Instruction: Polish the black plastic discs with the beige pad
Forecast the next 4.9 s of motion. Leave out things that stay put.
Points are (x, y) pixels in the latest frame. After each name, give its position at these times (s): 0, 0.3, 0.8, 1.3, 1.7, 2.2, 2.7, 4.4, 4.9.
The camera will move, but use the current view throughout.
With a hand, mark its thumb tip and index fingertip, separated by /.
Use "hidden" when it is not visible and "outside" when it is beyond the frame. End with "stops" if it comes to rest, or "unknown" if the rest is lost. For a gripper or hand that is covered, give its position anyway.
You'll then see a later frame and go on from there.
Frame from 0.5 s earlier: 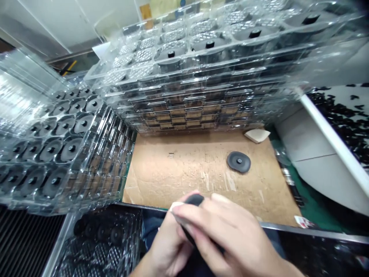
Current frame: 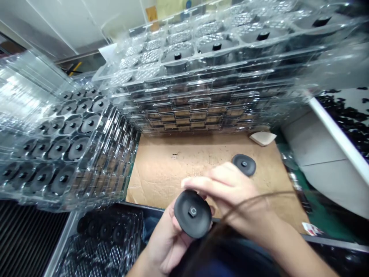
black plastic disc: (193, 213) (186, 216) (192, 219) (198, 222) (188, 204) (195, 220) (193, 221) (182, 208) (189, 214)
beige wedge-shaped pad: (187, 185) (211, 204) (189, 203) (188, 196) (211, 197) (184, 199) (207, 183) (193, 275) (204, 213)
left hand: (196, 214)/(196, 196) (171, 219)/(184, 192) unknown
right hand: (209, 191)/(190, 190) (215, 201)/(206, 199) (196, 228)/(180, 218) (206, 200)/(186, 200) (214, 196)/(206, 189) (204, 210)/(184, 196) (222, 185)/(203, 181) (221, 265)/(196, 269) (225, 217)/(200, 209)

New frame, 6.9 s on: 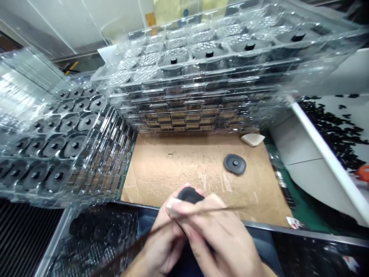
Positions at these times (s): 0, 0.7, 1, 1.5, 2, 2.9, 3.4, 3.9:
black plastic disc: (189, 202) (193, 246) (191, 234) (187, 217) (185, 228) (180, 201) (189, 213) hidden
beige wedge-shaped pad: (175, 209) (175, 224) (167, 221) (203, 192) (177, 221) (175, 224) (194, 206) (144, 208)
left hand: (187, 224)/(185, 186) (190, 239)/(202, 217) unknown
right hand: (205, 226)/(188, 212) (195, 224)/(173, 226) (189, 230)/(166, 224) (212, 197)/(203, 188) (199, 224)/(184, 234) (187, 213)/(171, 206) (205, 211)/(191, 204) (180, 214)/(162, 211)

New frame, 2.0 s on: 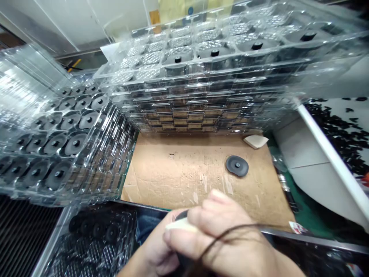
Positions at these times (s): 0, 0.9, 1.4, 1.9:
black plastic disc: (186, 231) (180, 202) (190, 216) hidden
beige wedge-shaped pad: (180, 226) hidden (198, 210) (146, 212)
left hand: (196, 220)/(205, 216) (183, 206)/(184, 187) (189, 225)/(192, 196) unknown
right hand: (200, 228)/(185, 237) (189, 216)/(172, 207) (207, 214)/(192, 206) (182, 216)/(163, 213)

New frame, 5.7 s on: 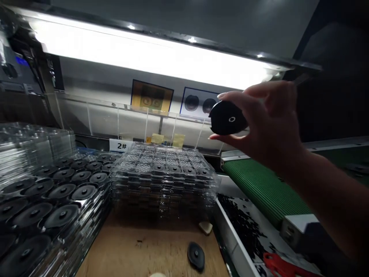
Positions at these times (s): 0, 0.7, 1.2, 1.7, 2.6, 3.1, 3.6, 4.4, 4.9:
black plastic disc: (229, 118) (167, 226) outside outside (150, 274) outside outside (149, 272) (157, 272)
beige wedge-shaped pad: (157, 275) (157, 275) outside outside outside (159, 268) (160, 252) outside (171, 259)

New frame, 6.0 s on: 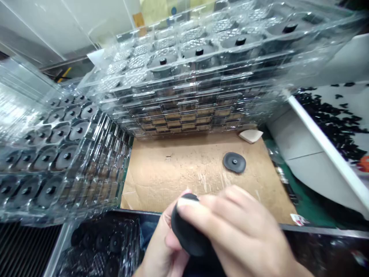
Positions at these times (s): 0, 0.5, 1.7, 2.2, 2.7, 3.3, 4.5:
black plastic disc: (189, 228) (191, 233) hidden (183, 235) (179, 206) (184, 210) (193, 231)
beige wedge-shaped pad: (186, 203) (197, 195) (172, 225) (202, 223) (192, 216) (182, 209) (183, 202)
left hand: (179, 232)/(191, 198) (167, 242)/(197, 204) unknown
right hand: (209, 221)/(187, 212) (208, 194)/(200, 179) (200, 237)/(181, 233) (203, 226)/(184, 227) unknown

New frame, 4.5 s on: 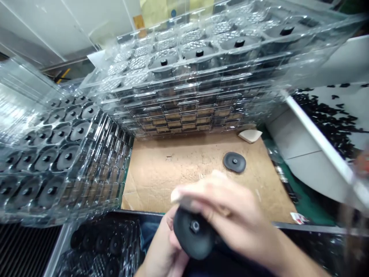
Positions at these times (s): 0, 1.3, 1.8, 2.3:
black plastic disc: (194, 229) (183, 197) (186, 206) (187, 212)
beige wedge-shaped pad: (184, 201) (204, 198) (189, 199) (202, 231)
left hand: (187, 224)/(193, 196) (174, 198)/(180, 188) (179, 198)/(180, 182) (178, 210)/(182, 190)
right hand: (199, 203)/(181, 200) (207, 191)/(196, 192) (207, 198)/(192, 188) (203, 224)/(187, 222)

